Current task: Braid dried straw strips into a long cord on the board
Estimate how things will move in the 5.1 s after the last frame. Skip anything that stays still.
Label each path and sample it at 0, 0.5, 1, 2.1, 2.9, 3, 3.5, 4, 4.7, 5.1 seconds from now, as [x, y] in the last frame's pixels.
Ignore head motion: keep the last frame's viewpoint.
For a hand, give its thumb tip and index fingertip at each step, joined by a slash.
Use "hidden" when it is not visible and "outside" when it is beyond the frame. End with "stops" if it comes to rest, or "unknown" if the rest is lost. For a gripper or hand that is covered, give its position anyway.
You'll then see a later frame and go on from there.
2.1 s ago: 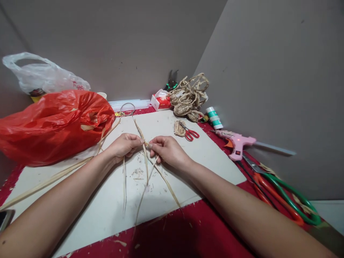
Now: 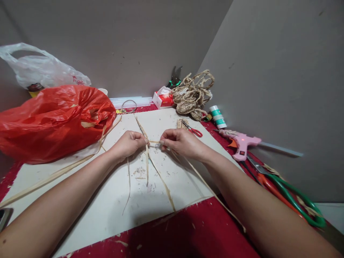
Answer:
left hand: [151, 141]/[147, 147] [150, 141]/[147, 146] [150, 140]/[147, 145] [151, 140]/[149, 145] [153, 141]/[150, 147] [152, 141]/[149, 147] [152, 144]/[148, 141] [150, 144]/[147, 141] [151, 141]/[147, 139] [152, 140]/[146, 138]
right hand: [161, 142]/[162, 146] [168, 134]/[169, 138] [159, 148]/[159, 152] [157, 144]/[157, 147] [151, 144]/[153, 149] [152, 144]/[154, 149] [151, 144]/[153, 150] [152, 146]/[152, 154] [146, 159]/[149, 161] [153, 136]/[155, 146]

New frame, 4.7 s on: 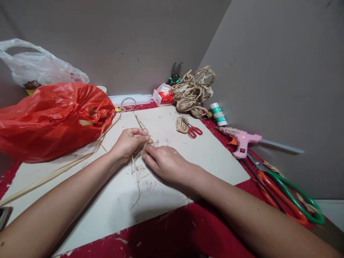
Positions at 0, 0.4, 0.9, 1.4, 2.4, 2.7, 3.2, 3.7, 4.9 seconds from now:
left hand: [150, 139]/[147, 136] [151, 138]/[146, 136] [152, 139]/[148, 137] [147, 141]/[152, 143] [147, 137]/[147, 145] [150, 141]/[151, 150] [150, 144]/[150, 151] [151, 145]/[151, 150] [154, 145]/[153, 151]
right hand: [146, 157]/[148, 159] [152, 134]/[154, 144] [146, 137]/[159, 147] [149, 139]/[153, 147] [150, 144]/[150, 148] [149, 144]/[152, 150] [152, 146]/[153, 154] [157, 145]/[161, 154] [150, 140]/[155, 150]

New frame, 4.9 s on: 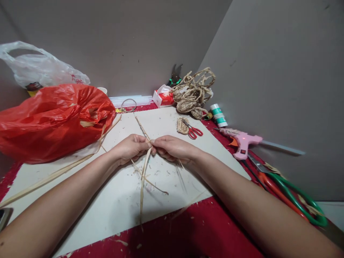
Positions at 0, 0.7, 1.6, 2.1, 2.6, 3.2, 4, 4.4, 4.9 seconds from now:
left hand: [155, 146]/[153, 152] [152, 149]/[149, 157] [154, 143]/[153, 150] [154, 147]/[153, 153] [153, 144]/[152, 150] [155, 145]/[148, 151] [154, 147]/[153, 153] [153, 153]/[150, 160] [151, 143]/[148, 152]
right hand: [151, 141]/[156, 151] [153, 148]/[159, 153] [151, 146]/[154, 152] [152, 147]/[154, 154] [155, 147]/[157, 152] [154, 157]/[154, 160] [150, 143]/[160, 153] [151, 147]/[160, 154] [152, 148]/[156, 152]

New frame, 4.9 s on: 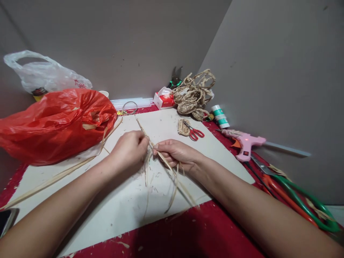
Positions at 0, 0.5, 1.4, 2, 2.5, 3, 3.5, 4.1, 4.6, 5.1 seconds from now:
left hand: [152, 145]/[149, 154] [153, 148]/[153, 156] [155, 149]/[152, 156] [154, 151]/[152, 154] [156, 148]/[153, 154] [155, 149]/[154, 155] [156, 144]/[155, 154] [156, 150]/[153, 156] [153, 160]/[152, 163] [180, 217]/[170, 225]
right hand: [153, 150]/[157, 154] [154, 152]/[156, 160] [154, 160]/[153, 165] [141, 136]/[145, 144] [147, 125]/[149, 130] [146, 134]/[148, 136] [141, 131]/[146, 144] [150, 147]/[164, 153] [151, 150]/[162, 156] [151, 150]/[156, 155]

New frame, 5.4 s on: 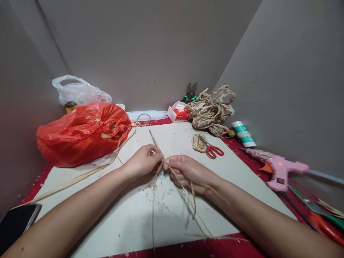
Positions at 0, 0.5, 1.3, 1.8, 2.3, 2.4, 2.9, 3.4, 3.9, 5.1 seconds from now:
braided straw cord with loose strands: [163, 160] [164, 159] [165, 163] [167, 166] [167, 165] [167, 165] [166, 161] [166, 164] [165, 163] [169, 167]
left hand: [163, 156]/[163, 159] [164, 160]/[165, 168] [166, 166]/[166, 172] [166, 166]/[159, 170] [171, 167]/[168, 173] [171, 166]/[169, 173] [171, 168]/[170, 174] [166, 184]/[165, 183] [169, 160]/[163, 171] [169, 168]/[166, 173]
right hand: [164, 162]/[168, 169] [163, 162]/[168, 171] [169, 168]/[171, 176] [169, 173]/[170, 180] [172, 167]/[184, 182] [171, 157]/[178, 170] [165, 165]/[176, 173] [164, 166]/[175, 176] [165, 166]/[169, 174] [172, 171]/[179, 183]

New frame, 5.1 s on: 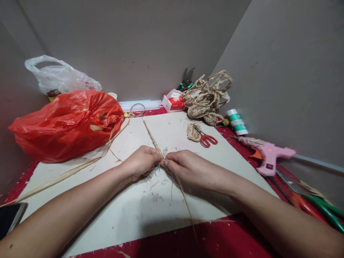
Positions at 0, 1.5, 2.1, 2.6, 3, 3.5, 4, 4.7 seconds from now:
braided straw cord with loose strands: [162, 158] [162, 156] [158, 161] [159, 168] [162, 163] [162, 160] [158, 163] [157, 163]
left hand: [163, 158]/[159, 164] [163, 159]/[160, 170] [160, 182]/[159, 180] outside [145, 172]/[148, 174] [162, 154]/[159, 166] [161, 165]/[158, 170] [161, 165]/[155, 170]
right hand: [165, 162]/[172, 173] [161, 157]/[172, 164] [157, 167]/[166, 171] [160, 167]/[167, 172] [162, 164]/[170, 169] [162, 164]/[168, 167] [159, 167]/[165, 171] [159, 175]/[161, 181]

